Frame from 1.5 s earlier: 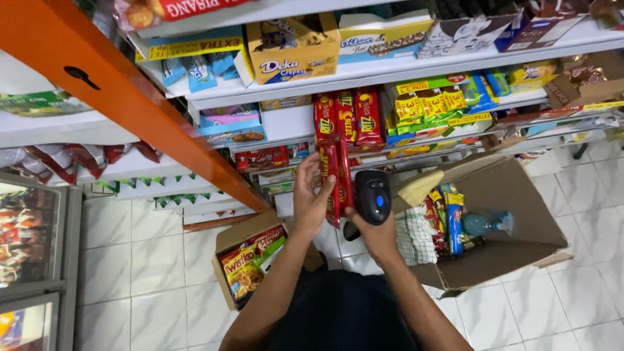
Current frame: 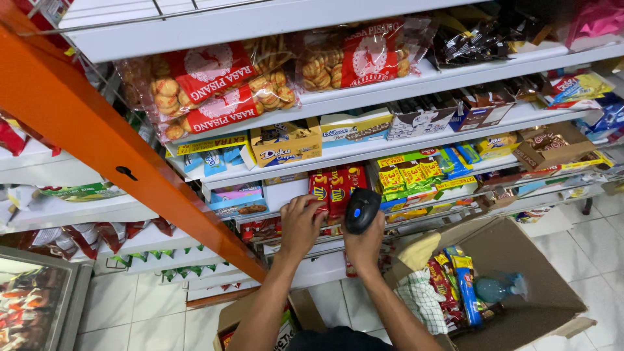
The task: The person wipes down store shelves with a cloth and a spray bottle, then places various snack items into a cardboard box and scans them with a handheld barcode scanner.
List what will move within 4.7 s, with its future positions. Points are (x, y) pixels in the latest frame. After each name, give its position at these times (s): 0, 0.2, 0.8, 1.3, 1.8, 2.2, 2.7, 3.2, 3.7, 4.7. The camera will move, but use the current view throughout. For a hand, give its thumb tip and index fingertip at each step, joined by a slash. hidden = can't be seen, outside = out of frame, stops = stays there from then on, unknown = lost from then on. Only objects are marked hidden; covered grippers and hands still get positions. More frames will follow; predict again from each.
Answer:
black barcode scanner: (361, 210) (347, 216) (346, 214) (423, 227) (504, 245) (424, 253) (415, 255) (412, 256) (439, 251) (472, 241)
white checkered cloth: (422, 300) (422, 300) (422, 300) (422, 300) (422, 300) (422, 300) (422, 300) (422, 300) (408, 273) (431, 320)
red Ritz cracker packs: (327, 192) (326, 189) (330, 188) (344, 167) stops
red Ritz cracker packs: hidden hidden hidden hidden (477, 220) (477, 220) (477, 220) (473, 222) (507, 215) (517, 211)
left hand: (326, 214)/(323, 203) (326, 211)/(323, 201) (324, 216)/(323, 205) (399, 234)/(399, 224) (469, 251)/(459, 250) (455, 256)/(445, 259) (473, 255)/(468, 259) (453, 254)/(450, 243) (411, 270)/(395, 255) (448, 306)/(433, 302)
right hand: (344, 220)/(359, 210) (338, 227)/(350, 212) (341, 227)/(347, 210) (402, 232)/(410, 225) (487, 249)/(485, 251) (419, 262)/(419, 257) (409, 266)/(410, 258) (409, 265)/(419, 255) (425, 259)/(420, 260) (451, 255)/(457, 245)

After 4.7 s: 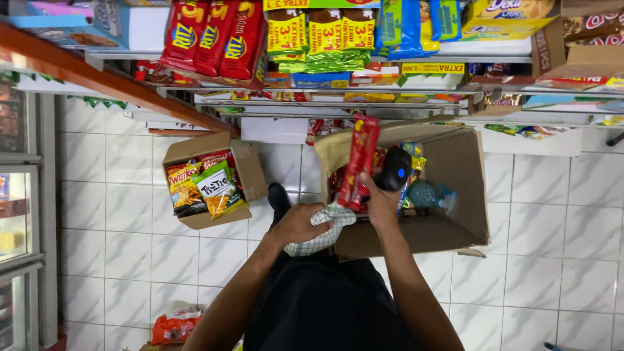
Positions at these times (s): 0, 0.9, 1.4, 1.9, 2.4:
black barcode scanner: (394, 169) (365, 164) (377, 169) (382, 194) (331, 207)
white checkered cloth: (320, 232) (315, 230) (314, 232) (310, 232) (293, 235)
red Ritz cracker packs: (360, 162) (317, 170) (319, 169) (309, 165) (286, 168)
left hand: (331, 226)/(322, 219) (325, 201)/(320, 174) (324, 201)/(318, 182) (312, 199)/(315, 190) (318, 189)/(319, 192)
right hand: (363, 177)/(377, 168) (344, 171)/(349, 166) (354, 173)/(361, 167) (359, 198)/(369, 194) (307, 217)/(330, 206)

